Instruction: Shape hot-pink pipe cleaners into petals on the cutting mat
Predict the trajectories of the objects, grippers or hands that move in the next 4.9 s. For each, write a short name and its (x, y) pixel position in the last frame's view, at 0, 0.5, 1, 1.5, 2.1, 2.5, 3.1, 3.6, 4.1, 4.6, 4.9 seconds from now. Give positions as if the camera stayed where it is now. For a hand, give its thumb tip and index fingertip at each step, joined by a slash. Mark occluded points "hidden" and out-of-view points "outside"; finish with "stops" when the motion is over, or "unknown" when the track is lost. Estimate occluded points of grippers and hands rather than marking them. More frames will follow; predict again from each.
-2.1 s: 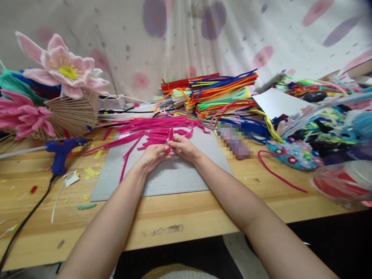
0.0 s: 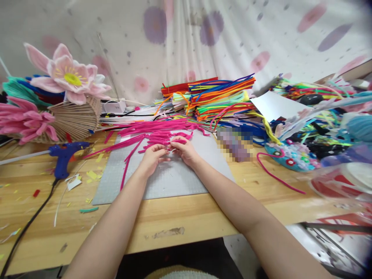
hot-pink pipe cleaner petal: (173, 145) (160, 146) (161, 152) (158, 151) (159, 146) (160, 146) (148, 148) stops
white-handled scissors: hidden hidden (214, 131) (214, 131) (218, 134) (246, 133) (170, 153) stops
purple smartphone: (234, 146) (234, 146) (233, 147) (228, 152) (229, 156) stops
left hand: (170, 150)/(167, 149) (154, 137)/(156, 141) (164, 141)/(164, 144) (161, 141)/(161, 143) (165, 145)/(163, 144) (164, 147)/(164, 142) (153, 146)/(148, 145) stops
right hand: (171, 143)/(172, 142) (168, 143)/(168, 141) (218, 137)/(234, 125) (217, 151)/(222, 132) (225, 139)/(226, 137) (236, 120)/(243, 127) (169, 159)/(176, 155) (169, 159)/(176, 156) (169, 159)/(174, 153) (170, 159)/(176, 154) (170, 159)/(177, 155)

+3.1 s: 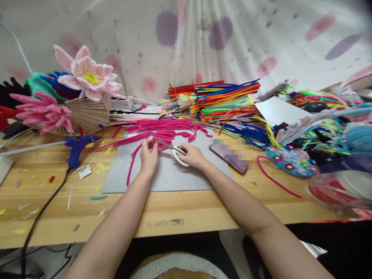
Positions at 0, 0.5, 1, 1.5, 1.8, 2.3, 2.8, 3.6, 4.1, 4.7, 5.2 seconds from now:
hot-pink pipe cleaner petal: (153, 144) (153, 144) (151, 144) (152, 144) (153, 143) (154, 143) (156, 143) (160, 146) (160, 146) (161, 146) (157, 146)
white-handled scissors: (174, 150) (173, 150) (173, 150) (173, 150) (173, 149) (175, 150) (176, 149) (178, 148) (177, 148) (182, 147) (226, 138)
right hand: (173, 156)/(178, 153) (172, 156)/(179, 154) (173, 156)/(177, 151) (173, 156)/(179, 152) (173, 156)/(180, 153) (175, 155)/(179, 154) (177, 155)/(182, 152) (178, 154)/(183, 151) (177, 153)/(183, 152) (182, 152)/(186, 148) (232, 141)/(231, 138)

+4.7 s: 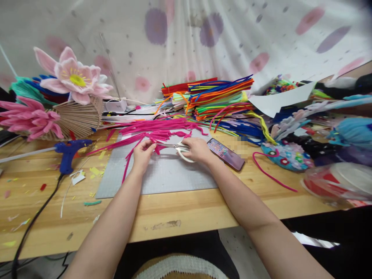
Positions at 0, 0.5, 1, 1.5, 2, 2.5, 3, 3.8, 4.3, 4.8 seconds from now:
hot-pink pipe cleaner petal: (156, 147) (152, 148) (155, 145) (159, 148) (167, 144) (167, 146) (167, 147) (166, 146) (172, 142) (166, 146)
white-handled scissors: (177, 147) (223, 136) hidden hidden hidden hidden hidden hidden hidden hidden
left hand: (157, 144)/(155, 142) (152, 140)/(150, 141) (156, 142)/(153, 143) (159, 142)/(155, 145) (167, 149)/(165, 145) (172, 150)/(167, 152) (169, 147)/(166, 149) (170, 147)/(168, 150) (173, 149)/(171, 148) (169, 146)/(167, 147)
right hand: (178, 153)/(182, 148) (228, 139)/(227, 136) (207, 149)/(208, 134) (205, 143)/(208, 129) (170, 141)/(174, 141) (165, 147)/(169, 143) (166, 146)/(169, 143) (163, 147)/(167, 146) (171, 137)/(177, 140) (166, 145)/(167, 144)

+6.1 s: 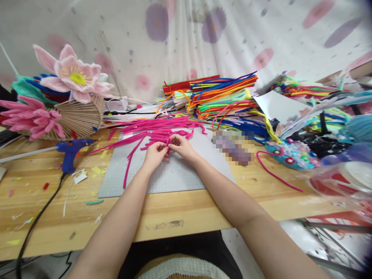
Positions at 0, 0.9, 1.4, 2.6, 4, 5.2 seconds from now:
left hand: (172, 147)/(168, 147) (170, 146)/(169, 146) (172, 146)/(170, 147) (167, 148)/(166, 148) (166, 140)/(164, 143) (169, 138)/(167, 143)
right hand: (168, 145)/(170, 142) (171, 145)/(171, 141) (169, 145)/(171, 140) (169, 145)/(171, 141) (164, 148)/(169, 152) (169, 148)/(168, 151)

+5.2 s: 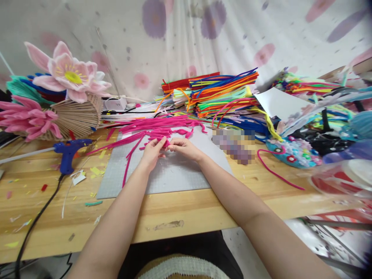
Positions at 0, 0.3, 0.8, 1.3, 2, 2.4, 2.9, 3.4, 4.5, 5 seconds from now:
left hand: (168, 138)/(166, 143) (169, 141)/(166, 144) (168, 142)/(164, 145) (162, 136)/(161, 145) (170, 140)/(167, 147) (168, 139)/(166, 148) (171, 146)/(170, 148) (171, 148)/(170, 152) (159, 143)/(152, 150) (168, 143)/(163, 148)
right hand: (168, 147)/(167, 151) (167, 149)/(166, 152) (166, 148)/(167, 151) (171, 140)/(176, 145) (165, 136)/(172, 133) (162, 140)/(168, 144) (168, 138)/(175, 134) (166, 139)/(170, 137) (170, 137)/(169, 144) (161, 152)/(165, 155)

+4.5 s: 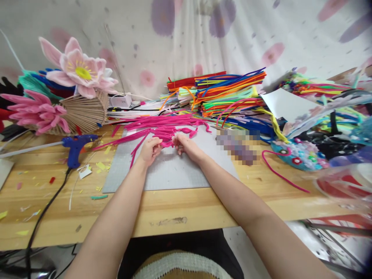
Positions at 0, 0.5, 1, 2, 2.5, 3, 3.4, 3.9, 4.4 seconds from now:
hot-pink pipe cleaner petal: (167, 144) (167, 145) (164, 142) (163, 143) (163, 142) (165, 143) (203, 123) (214, 122) (211, 123)
left hand: (164, 140)/(156, 146) (172, 140)/(168, 146) (166, 137)/(164, 141) (166, 138)/(164, 141) (165, 137)/(164, 140) (169, 139)/(167, 142) (179, 138)/(178, 137) (196, 140)/(198, 132) (189, 140)/(189, 129)
right hand: (175, 134)/(173, 142) (166, 150)/(170, 152) (166, 145)/(165, 149) (162, 145)/(162, 151) (162, 144)/(161, 150) (165, 148)/(164, 152) (204, 128)/(200, 131) (215, 128)/(210, 130) (214, 129)/(209, 127)

